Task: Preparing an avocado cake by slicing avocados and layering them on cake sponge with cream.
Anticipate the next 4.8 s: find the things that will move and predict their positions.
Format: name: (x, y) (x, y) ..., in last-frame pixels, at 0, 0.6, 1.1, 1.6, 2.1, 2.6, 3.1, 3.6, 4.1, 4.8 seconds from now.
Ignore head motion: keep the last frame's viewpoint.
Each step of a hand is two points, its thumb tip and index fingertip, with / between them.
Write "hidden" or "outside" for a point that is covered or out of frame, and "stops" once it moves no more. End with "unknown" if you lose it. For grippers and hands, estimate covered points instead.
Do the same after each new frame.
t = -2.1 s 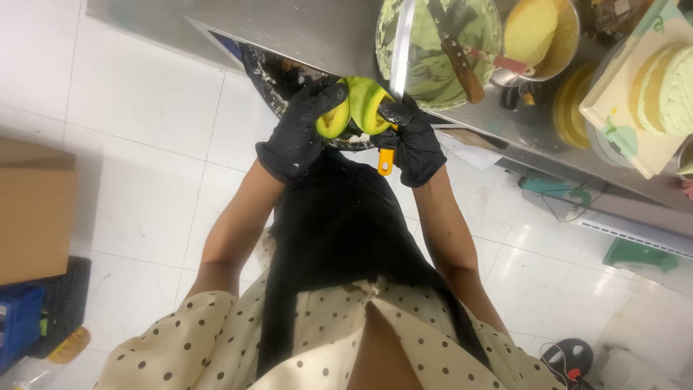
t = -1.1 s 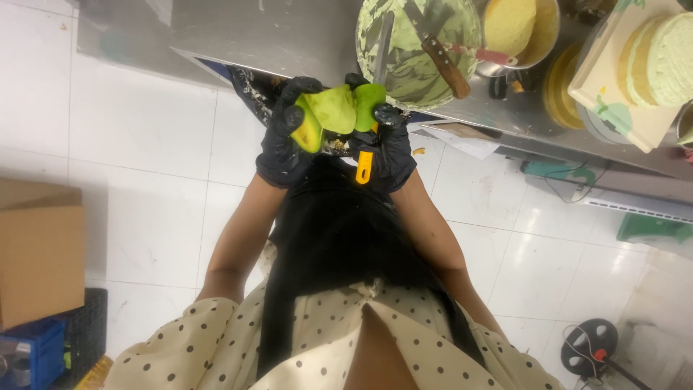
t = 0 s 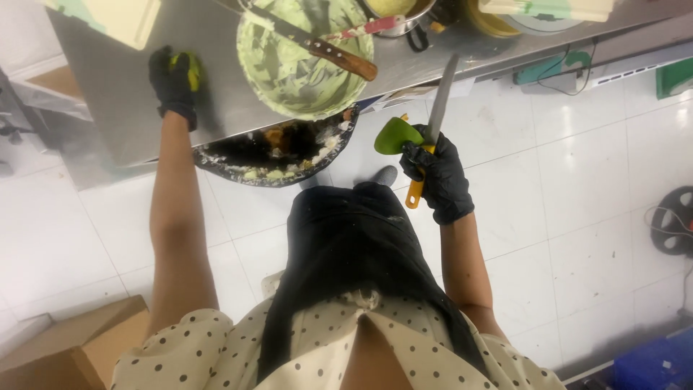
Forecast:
yellow-handled knife: (434, 129) (585, 120) (603, 85) (470, 85) (466, 30) stops
wooden-handled palette knife: (312, 43) (312, 43) (312, 43) (312, 43) (235, 76) (468, 69) (494, 105) (507, 67) (521, 58) (526, 56)
small avocado piece: (396, 136) (533, 126) (507, 90) (470, 92) (373, 145) (418, 62) outside outside outside outside
large avocado piece: (191, 71) (187, 51) (187, 51) (187, 51) (187, 51) (187, 51) hidden hidden hidden hidden
avocado peel: (197, 74) (184, 55) (184, 55) (184, 55) (184, 55) (184, 55) (184, 55) hidden hidden hidden
left hand: (187, 56)/(168, 45) (181, 73)/(143, 71) (506, 83)/(510, 83) (462, 75)/(478, 72) (368, 144)/(369, 130) (418, 66)/(417, 52) outside outside outside outside
right hand: (410, 145)/(410, 130) (535, 136)/(537, 124) (554, 109)/(539, 91) (473, 90)/(473, 68) (284, 91)/(261, 44) (557, 70)/(533, 65) (580, 118)/(568, 101) (576, 98)/(579, 72) (575, 93)/(581, 67) (589, 88)/(592, 64)

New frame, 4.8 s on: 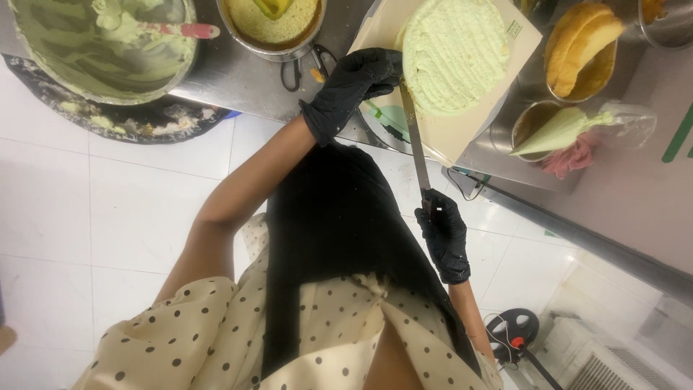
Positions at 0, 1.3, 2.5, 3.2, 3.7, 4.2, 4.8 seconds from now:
wooden-handled palette knife: (417, 149) (430, 158) (455, 160) (479, 164) (486, 156) (479, 157) (493, 141)
left hand: (383, 64)/(395, 60) (388, 65)/(402, 59) (390, 84)/(401, 86) (391, 84)/(406, 83) (391, 83)/(404, 79) (392, 68)/(399, 73) (403, 69)/(412, 53)
right hand: (419, 213)/(427, 194) (424, 224)/(435, 206) (434, 217)/(448, 200) (451, 217)/(465, 201) (454, 206)/(467, 192) (445, 202)/(459, 185) (460, 181)/(476, 163)

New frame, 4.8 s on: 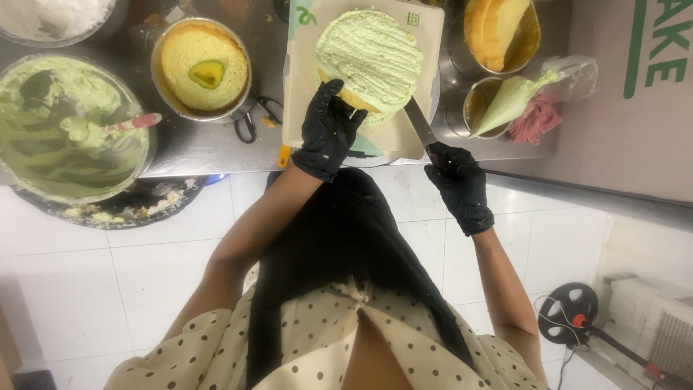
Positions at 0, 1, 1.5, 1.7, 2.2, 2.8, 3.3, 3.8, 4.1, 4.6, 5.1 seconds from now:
wooden-handled palette knife: (421, 125) (419, 104) (409, 106) (413, 106) (402, 109) (401, 107) (403, 87) (399, 79) (399, 84) (395, 90) (396, 101)
green frosted sponge layer: (369, 62) (357, 52) (353, 52) (351, 55) (345, 51) (346, 50) (342, 36) (339, 33) (336, 33) (335, 44) (331, 50)
square cake board with frosted sponge base: (363, 82) (348, 67) (328, 72) (328, 72) (328, 72) (328, 72) (328, 72) (328, 72) (328, 72) (328, 72) (311, 53)
left hand: (334, 86)/(342, 70) (321, 86)/(335, 76) (318, 87)/(333, 75) (304, 84)/(332, 67) (300, 85)/(324, 72) (309, 81)/(327, 66) (306, 70)/(324, 53) (303, 66)/(318, 49) (299, 67)/(317, 55) outside/(285, 9) outside/(297, 20)
right hand: (427, 169)/(436, 148) (427, 146)/(437, 121) (417, 143)/(423, 120) (424, 150)/(432, 124) (411, 150)/(417, 122) (411, 145)/(417, 121) (417, 124)/(419, 97) (414, 115)/(417, 87) (413, 118)/(416, 93) (406, 131)/(412, 103) (407, 135)/(411, 112)

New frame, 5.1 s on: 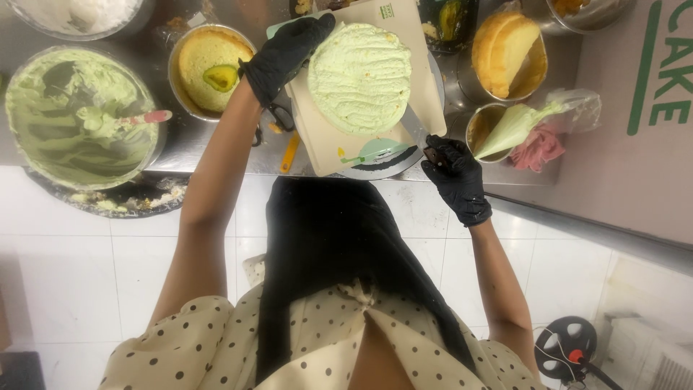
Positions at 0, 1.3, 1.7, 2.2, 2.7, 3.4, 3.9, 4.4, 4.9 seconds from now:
wooden-handled palette knife: (417, 129) (423, 145) (425, 142) (430, 135) (457, 126) (334, 35) (311, 22) (327, 16) (329, 4)
green frosted sponge layer: (360, 76) (378, 91) (381, 88) (383, 83) (391, 69) (235, 45) (225, 28) (235, 44) (240, 46)
left hand: (329, 24)/(328, 45) (362, 96)/(343, 52) (383, 90)/(366, 44) (383, 80)/(382, 36) (370, 71)/(374, 30) (167, 34)/(175, 17) (187, 15)/(188, 7) (195, 27)/(191, 23) (198, 35)/(192, 24)
right hand: (425, 162)/(430, 140) (420, 180)/(429, 159) (419, 181)/(428, 158) (429, 177)/(433, 155) (442, 171)/(451, 146) (326, 76)/(313, 46) (299, 35)/(281, 11) (311, 16)/outside outside

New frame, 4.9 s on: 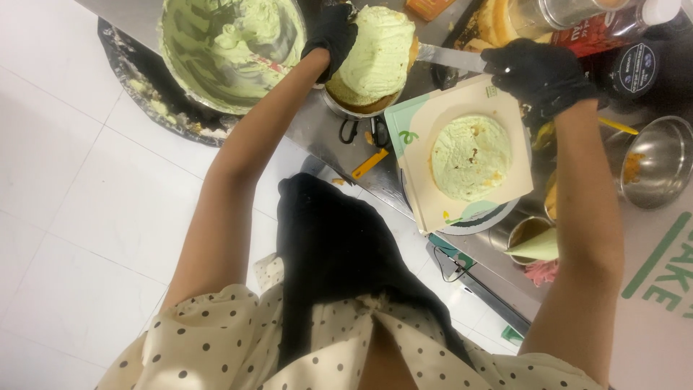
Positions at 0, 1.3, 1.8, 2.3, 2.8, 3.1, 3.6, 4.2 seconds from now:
wooden-handled palette knife: (453, 58) (320, 83) (319, 133) (358, 180) stops
large avocado piece: hidden hidden outside (212, 163) (280, 268) (332, 303) (280, 271) (77, 240)
avocado peel: hidden hidden outside (232, 188) (323, 267) (366, 305) (333, 278) (232, 226)
green frosted sponge layer: (376, 54) (376, 130) stops
right hand: (497, 80)/(487, 58) (321, 122)/(323, 91) (319, 167)/(324, 143) (243, 187)/(246, 180) (349, 277)/(346, 274) (383, 304)/(377, 290) (355, 289)/(347, 276) (237, 214)/(240, 213)

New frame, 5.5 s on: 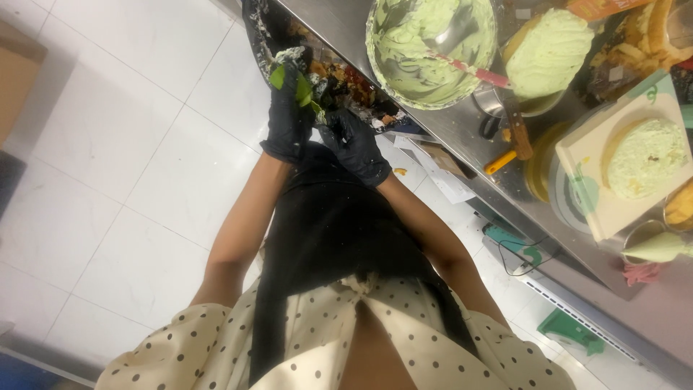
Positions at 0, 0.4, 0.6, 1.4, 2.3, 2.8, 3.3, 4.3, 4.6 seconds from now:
yellow-handled knife: (504, 159) (504, 159) (504, 159) (504, 159) (503, 229) (591, 196) (620, 194) (600, 206) (601, 208)
large avocado piece: (287, 80) (293, 74) (302, 74) (253, 65) (543, 199) (619, 213) (627, 193) (627, 230) (624, 206)
square cake board with frosted sponge base: (635, 157) (635, 157) (635, 157) (635, 157) (635, 157) (629, 185) outside stops
thin avocado slice: hidden hidden hidden hidden hidden hidden (665, 212) (664, 233) (664, 239)
left hand: (293, 70)/(294, 59) (311, 81)/(299, 53) (300, 64)/(314, 57) (225, 48)/(259, 43) (537, 204)/(559, 191) (619, 218)/(633, 200) (635, 196)/(643, 179) (637, 225)/(638, 212) (638, 202)/(636, 192)
right hand: (322, 128)/(326, 118) (324, 102)/(335, 81) (318, 99)/(320, 77) (386, 142)/(390, 132) (525, 274)/(552, 251) (629, 256)/(679, 231) (686, 236)/(662, 207) (634, 262)/(682, 239) (658, 257)/(645, 227)

